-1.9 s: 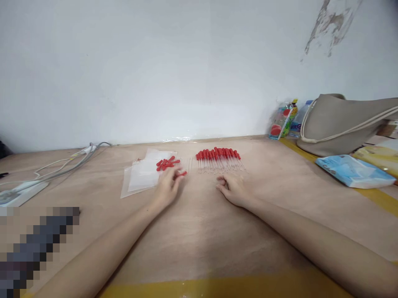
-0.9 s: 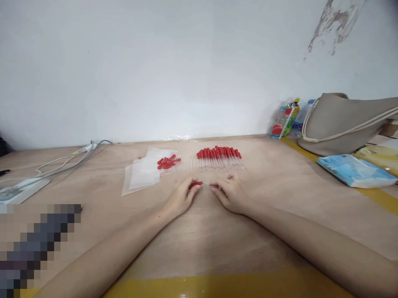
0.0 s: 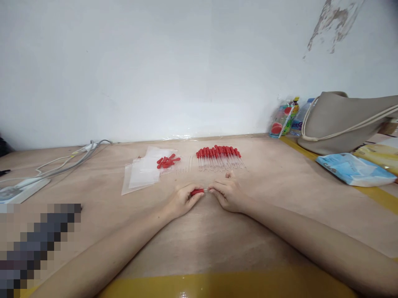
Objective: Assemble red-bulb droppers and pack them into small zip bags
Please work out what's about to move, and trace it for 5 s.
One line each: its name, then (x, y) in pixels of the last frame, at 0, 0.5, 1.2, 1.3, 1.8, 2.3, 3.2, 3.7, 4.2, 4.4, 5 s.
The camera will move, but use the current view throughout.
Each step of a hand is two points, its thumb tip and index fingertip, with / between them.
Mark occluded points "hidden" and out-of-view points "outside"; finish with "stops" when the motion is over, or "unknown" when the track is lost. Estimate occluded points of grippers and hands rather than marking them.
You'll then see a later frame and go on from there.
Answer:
red rubber bulb: (198, 191) (198, 189) (227, 146) (226, 145) (223, 147) (223, 147) (223, 147) hidden hidden hidden hidden
clear glass dropper tube: (208, 190) (207, 188) (233, 156) (231, 155) (226, 159) hidden hidden hidden hidden hidden hidden
red rubber bulb: hidden hidden hidden hidden hidden hidden hidden (189, 157) (194, 186) (193, 186) (194, 181)
left hand: (202, 194)/(205, 190) (201, 191)/(203, 188) (195, 186)/(196, 180) (195, 186)/(196, 181) (193, 183)/(193, 178) (174, 159)/(170, 154) (185, 162)/(183, 159) (191, 158)/(194, 153) (195, 189)/(194, 189) (195, 186)/(196, 181) (195, 182)/(198, 182)
right hand: (212, 189)/(209, 192) (210, 188)/(209, 190) (234, 159)/(234, 163) (232, 157)/(231, 162) (225, 159)/(226, 159) (184, 175)/(186, 166) (212, 187)/(212, 182) (216, 182)/(213, 178) (216, 184)/(215, 180) (216, 183)/(217, 186) (214, 183)/(213, 184)

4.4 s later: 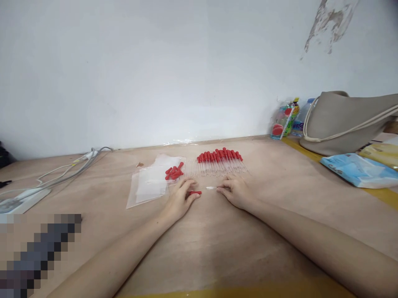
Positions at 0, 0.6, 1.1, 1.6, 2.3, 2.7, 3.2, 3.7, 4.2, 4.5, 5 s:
red rubber bulb: (195, 193) (196, 188) (198, 193) (199, 198) (204, 186) (210, 153) (209, 154) (209, 154) hidden hidden hidden
clear glass dropper tube: (214, 188) (210, 188) (210, 193) (210, 197) (216, 189) (214, 163) hidden hidden hidden hidden hidden
red rubber bulb: hidden hidden hidden hidden hidden hidden hidden hidden hidden (174, 175) (196, 192)
left hand: (197, 193)/(198, 187) (197, 188)/(200, 188) (201, 194)/(203, 195) (205, 200)/(205, 198) (197, 195)/(198, 185) (199, 196)/(201, 194) (199, 197)/(201, 193) (175, 177)/(178, 168) (176, 177)/(178, 177) (176, 177)/(177, 176) (197, 192)/(198, 191)
right hand: (219, 189)/(220, 191) (217, 189)/(215, 190) (215, 193)/(214, 195) (215, 195)/(215, 199) (220, 189)/(219, 194) (215, 159)/(218, 165) (202, 167)/(205, 168) (200, 186)/(200, 183) (211, 196)/(214, 187) (215, 190)/(216, 192) (219, 186)/(212, 182)

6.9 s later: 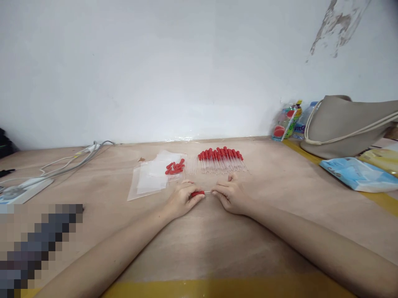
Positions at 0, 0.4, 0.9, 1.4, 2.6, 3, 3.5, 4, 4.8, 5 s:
red rubber bulb: (198, 194) (198, 196) (201, 188) (213, 150) hidden hidden hidden hidden hidden hidden
clear glass dropper tube: (210, 193) (208, 195) (211, 190) (218, 158) hidden hidden hidden hidden hidden hidden
red rubber bulb: hidden hidden hidden hidden (170, 167) (195, 190) (195, 188) (195, 181) (198, 190) (197, 190)
clear glass dropper tube: hidden hidden hidden hidden hidden (217, 188) (206, 182) (206, 182) (209, 188) (208, 189)
left hand: (204, 196)/(204, 194) (205, 199)/(205, 196) (200, 191)/(201, 184) (200, 192)/(204, 189) (173, 172)/(173, 171) (193, 191)/(194, 187) (197, 187)/(199, 187) (196, 184)/(199, 181) (202, 190)/(203, 192) (202, 192)/(203, 192)
right hand: (215, 191)/(212, 194) (211, 194)/(213, 200) (214, 188)/(215, 195) (216, 155)/(220, 163) (200, 187)/(195, 179) (223, 193)/(220, 191) (208, 182)/(208, 186) (212, 184)/(211, 186) (213, 188)/(212, 189) (213, 187)/(211, 190)

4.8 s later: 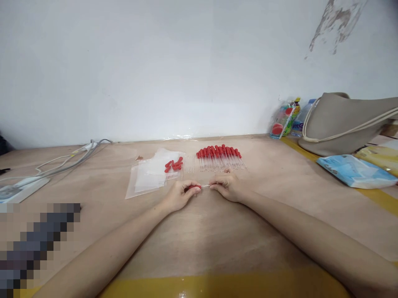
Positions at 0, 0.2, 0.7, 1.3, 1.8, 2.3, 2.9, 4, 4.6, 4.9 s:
red rubber bulb: (196, 188) (195, 188) (196, 192) (205, 171) (234, 150) hidden hidden hidden hidden hidden
clear glass dropper tube: (207, 186) (206, 187) (206, 191) (216, 173) (237, 160) hidden hidden hidden hidden hidden
red rubber bulb: hidden hidden hidden hidden hidden hidden hidden hidden (173, 167) (187, 180)
clear glass dropper tube: hidden hidden hidden hidden hidden hidden hidden hidden (209, 189) (215, 183)
left hand: (200, 188)/(201, 190) (201, 190)/(202, 190) (201, 194)/(204, 192) (196, 192)/(198, 177) (198, 196)/(202, 183) (198, 197)/(203, 183) (198, 194)/(202, 184) (175, 170)/(175, 167) (173, 171)/(176, 166) (185, 183)/(190, 178)
right hand: (211, 186)/(210, 187) (211, 185)/(209, 187) (208, 189)/(213, 196) (218, 174)/(215, 176) (234, 151)/(231, 152) (227, 157)/(224, 157) (194, 174)/(194, 168) (206, 190)/(208, 185) (218, 188)/(216, 190) (224, 184)/(220, 183)

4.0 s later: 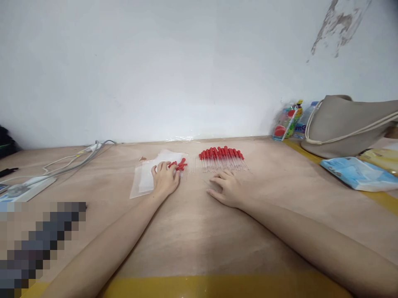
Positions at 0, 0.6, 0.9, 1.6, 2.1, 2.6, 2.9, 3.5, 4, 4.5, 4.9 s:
red rubber bulb: hidden (176, 167) (190, 180) (201, 184) (202, 185) (204, 194) (204, 196) (209, 174) (198, 155) stops
clear glass dropper tube: hidden (212, 189) (218, 183) (216, 184) (213, 189) (214, 192) (214, 195) (220, 180) (199, 165) stops
left hand: (178, 171)/(178, 168) (177, 171)/(179, 167) (188, 183)/(193, 179) (204, 187)/(204, 186) (205, 188)/(208, 187) (208, 196)/(210, 196) (209, 199)/(210, 199) (193, 178)/(194, 172) (181, 172)/(183, 167) stops
right hand: (209, 191)/(210, 185) (221, 189)/(219, 191) (227, 185)/(223, 184) (221, 187)/(218, 187) (217, 193)/(214, 191) (221, 192)/(216, 193) (218, 194)/(217, 197) (221, 181)/(219, 184) (199, 159)/(202, 163) (185, 175)/(186, 174) (199, 187)/(198, 186)

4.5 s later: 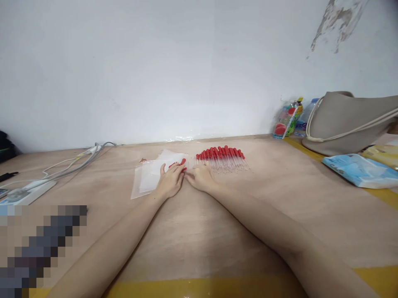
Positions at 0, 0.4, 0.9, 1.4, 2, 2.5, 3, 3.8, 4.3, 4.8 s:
red rubber bulb: hidden (183, 171) (180, 169) (195, 181) (200, 183) (201, 188) (202, 192) (202, 186) (223, 145) hidden
clear glass dropper tube: hidden hidden (189, 174) (210, 186) (212, 183) (211, 188) (212, 190) (213, 187) (227, 155) hidden
left hand: (182, 174)/(187, 167) (181, 173)/(186, 167) (180, 172)/(184, 169) (196, 183)/(197, 181) (203, 186)/(204, 183) (203, 189)/(206, 189) (206, 194)/(208, 194) (202, 189)/(203, 182) (195, 185)/(197, 182) (194, 185)/(197, 182)
right hand: (186, 175)/(187, 175) (200, 187)/(199, 187) (192, 178)/(195, 181) (217, 190)/(215, 185) (217, 185)/(217, 185) (216, 188)/(214, 189) (217, 188)/(215, 192) (217, 187)/(213, 189) (227, 156)/(225, 153) (207, 159)/(208, 157)

